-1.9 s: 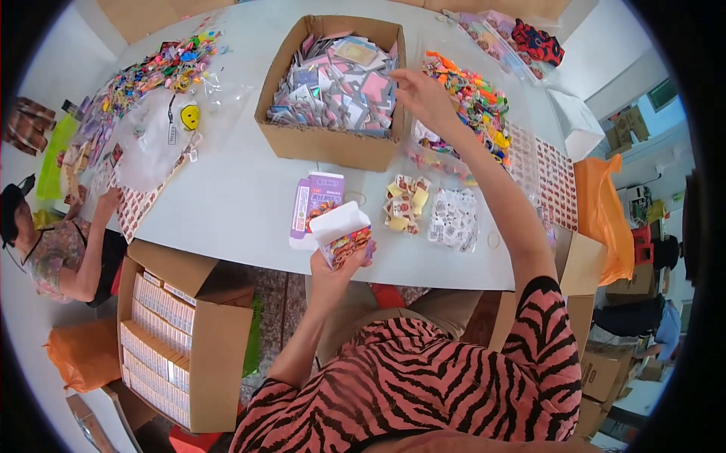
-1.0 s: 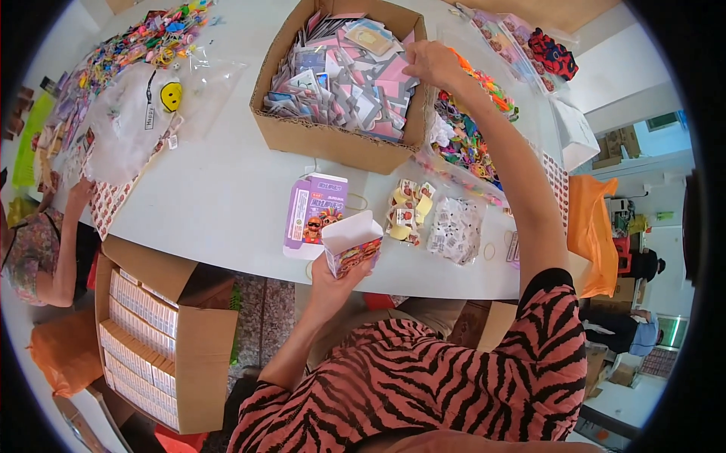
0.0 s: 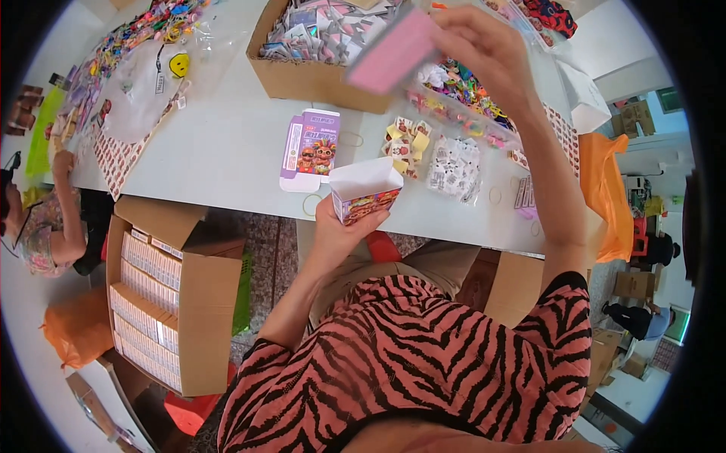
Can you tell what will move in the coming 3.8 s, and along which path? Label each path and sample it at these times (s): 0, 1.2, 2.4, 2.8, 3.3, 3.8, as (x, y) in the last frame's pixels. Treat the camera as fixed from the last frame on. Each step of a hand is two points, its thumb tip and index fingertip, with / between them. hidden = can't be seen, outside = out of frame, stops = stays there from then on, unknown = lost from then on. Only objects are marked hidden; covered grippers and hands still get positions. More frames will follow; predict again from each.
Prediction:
purple cartoon box: (366, 199) (395, 220) (390, 230) (391, 229) (398, 222) (397, 220)
pink and grey packet: (394, 52) (390, 205) (386, 217) (386, 215) (395, 209) (394, 207)
small yellow-backed sticker: hidden hidden hidden (410, 131) (451, 180) hidden
left hand: (381, 214)/(376, 191) (413, 236)/(412, 210) (402, 241)/(402, 225) (402, 242)/(404, 223) (409, 239)/(408, 217) (409, 238)/(409, 221)
right hand: (436, 37)/(427, 29) (466, 200)/(461, 186) (415, 151)/(416, 137) (417, 142)/(411, 132) (452, 191)/(448, 184) (465, 175)/(461, 163)

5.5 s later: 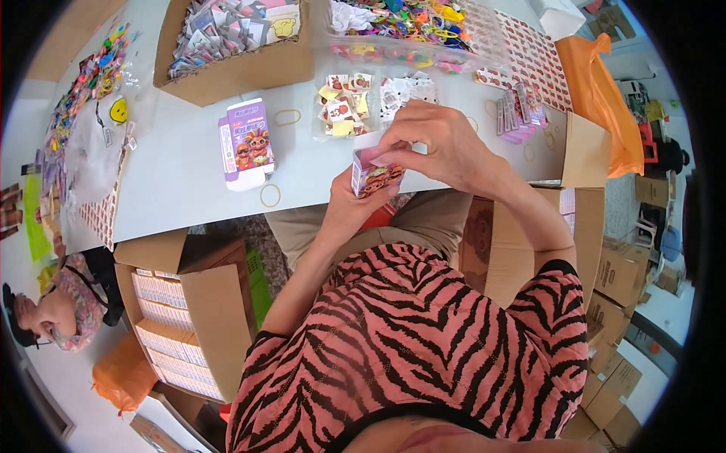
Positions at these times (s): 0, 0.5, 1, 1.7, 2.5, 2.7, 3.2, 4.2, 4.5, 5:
purple cartoon box: (375, 174) (372, 174) (370, 175) (367, 178) (369, 181) (364, 182) (371, 135) (372, 139) (370, 132) (372, 150)
pink and grey packet: hidden (369, 162) (367, 164) (364, 168) (367, 171) (362, 171) (367, 121) (369, 116) (369, 115) (365, 128)
small orange keychain: hidden hidden hidden hidden (421, 27) (413, 21) (408, 73) hidden hidden hidden
right hand: (393, 157)/(388, 147) (411, 75)/(407, 69) (429, 33)/(421, 24) (418, 45)/(412, 35) (418, 34)/(420, 29) (409, 23)/(413, 18) (416, 71)/(417, 70) (387, 144)/(377, 128) (409, 107)/(396, 78) (394, 147)/(385, 119)

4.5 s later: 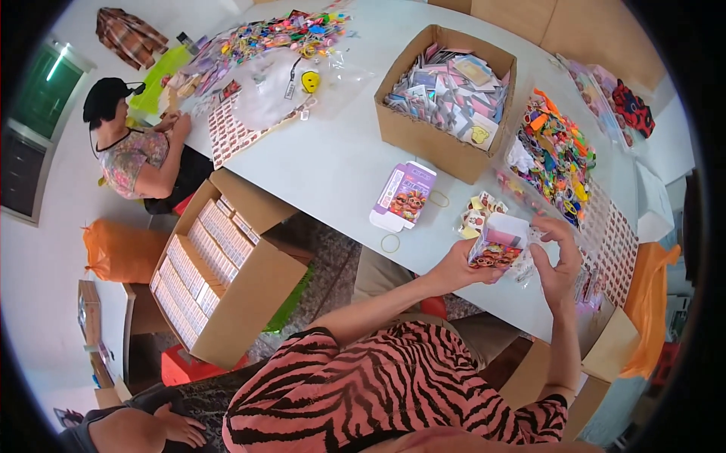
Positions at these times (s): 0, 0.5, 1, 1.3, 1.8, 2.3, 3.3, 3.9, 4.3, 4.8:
purple cartoon box: (496, 249) (494, 261) (490, 293) (473, 312) (466, 324) (473, 325) (477, 327) (470, 328) (476, 324) (557, 306)
left hand: (498, 276)/(506, 254) (484, 273)/(487, 240) (476, 302)/(482, 270) (440, 312)/(445, 295) (430, 324)/(435, 312) (436, 323)/(441, 307) (443, 314)/(442, 315) (430, 322)/(441, 318) (434, 317)/(442, 307) (391, 218)/(386, 192)
right hand: (531, 248)/(536, 226) (502, 268)/(509, 247) (498, 294)/(500, 281) (464, 315)/(464, 306) (456, 329)/(461, 303) (455, 331)/(457, 316) (462, 330)/(460, 324) (456, 338)/(456, 323) (459, 333)/(460, 316) (564, 307)/(572, 292)

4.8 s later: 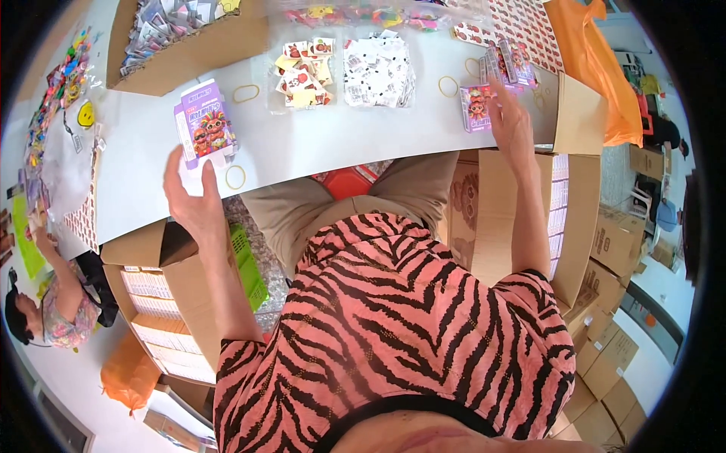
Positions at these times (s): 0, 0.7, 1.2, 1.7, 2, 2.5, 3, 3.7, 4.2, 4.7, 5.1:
purple cartoon box: (205, 125) (209, 113) (198, 118) (293, 169) (304, 169) (336, 129) (324, 138) (327, 150) (323, 155) (334, 186) (334, 159)
left hand: (205, 162)/(179, 147) (233, 122)/(179, 108) (222, 127)/(162, 115) (251, 180)/(306, 120) (239, 181)/(318, 126) (353, 165)/(292, 111) (353, 152)/(291, 114) (349, 153)/(300, 120) (351, 157)/(278, 115) (348, 194)/(344, 153) (371, 178)/(293, 126)
right hand: (491, 101)/(490, 80) (385, 167)/(375, 155) (358, 151)/(342, 138) (332, 114)/(306, 76) (341, 134)/(317, 95) (361, 109)/(355, 82) (352, 151)/(349, 110) (341, 150)/(342, 134) (338, 150)/(318, 104) (346, 152)/(321, 142) (344, 149)/(333, 122)

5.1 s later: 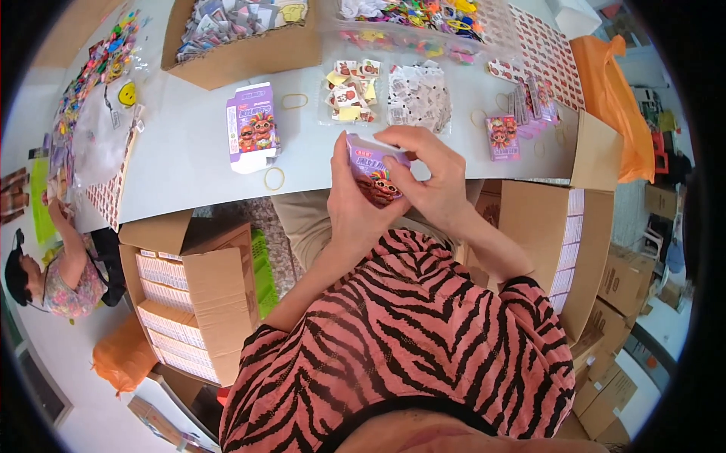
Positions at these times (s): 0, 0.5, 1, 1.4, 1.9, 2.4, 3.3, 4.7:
purple cartoon box: (378, 172) (382, 179) (384, 179) (374, 184) (378, 178) (372, 177) (369, 174) (372, 227)
left hand: (406, 194)/(342, 137) (389, 190)/(357, 142) (393, 194)/(358, 138) (390, 205)/(353, 137) (388, 199)/(354, 132) (381, 189)/(346, 132) (375, 188)/(340, 132) (357, 216)/(350, 200)
right hand: (389, 163)/(383, 137) (398, 150)/(375, 136) (389, 155)/(382, 145) (388, 169)/(370, 146) (392, 163)/(374, 122) (389, 162)/(371, 140) (375, 160)/(363, 143) (385, 195)/(380, 192)

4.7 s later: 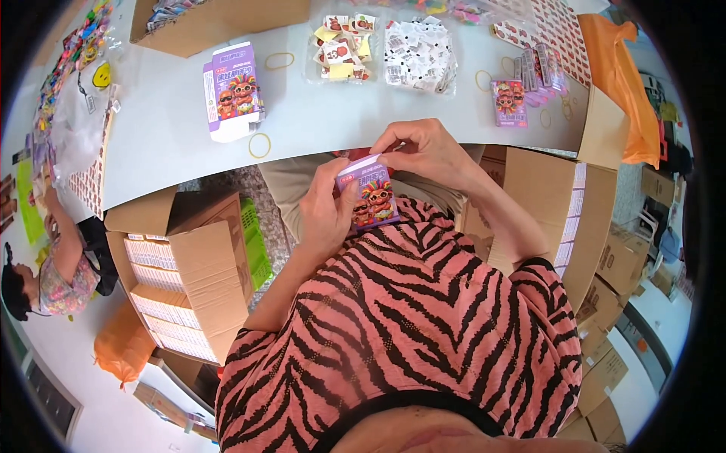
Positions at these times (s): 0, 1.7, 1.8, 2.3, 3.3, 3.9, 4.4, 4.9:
purple cartoon box: (369, 195) (356, 210) (354, 213) (361, 208) (393, 150) (375, 152) (323, 134) (281, 134)
left hand: (352, 183)/(343, 165) (341, 188)/(339, 183) (342, 200)/(338, 192) (350, 204)/(347, 186) (363, 161)/(370, 147) (374, 173)/(368, 136) (342, 149)/(344, 126) (300, 146)/(301, 128)
right hand: (383, 160)/(377, 157) (371, 197)/(358, 171) (370, 201)/(357, 178) (380, 191)/(371, 175) (396, 168)/(391, 134) (384, 164)/(381, 124) (334, 132)/(327, 100) outside

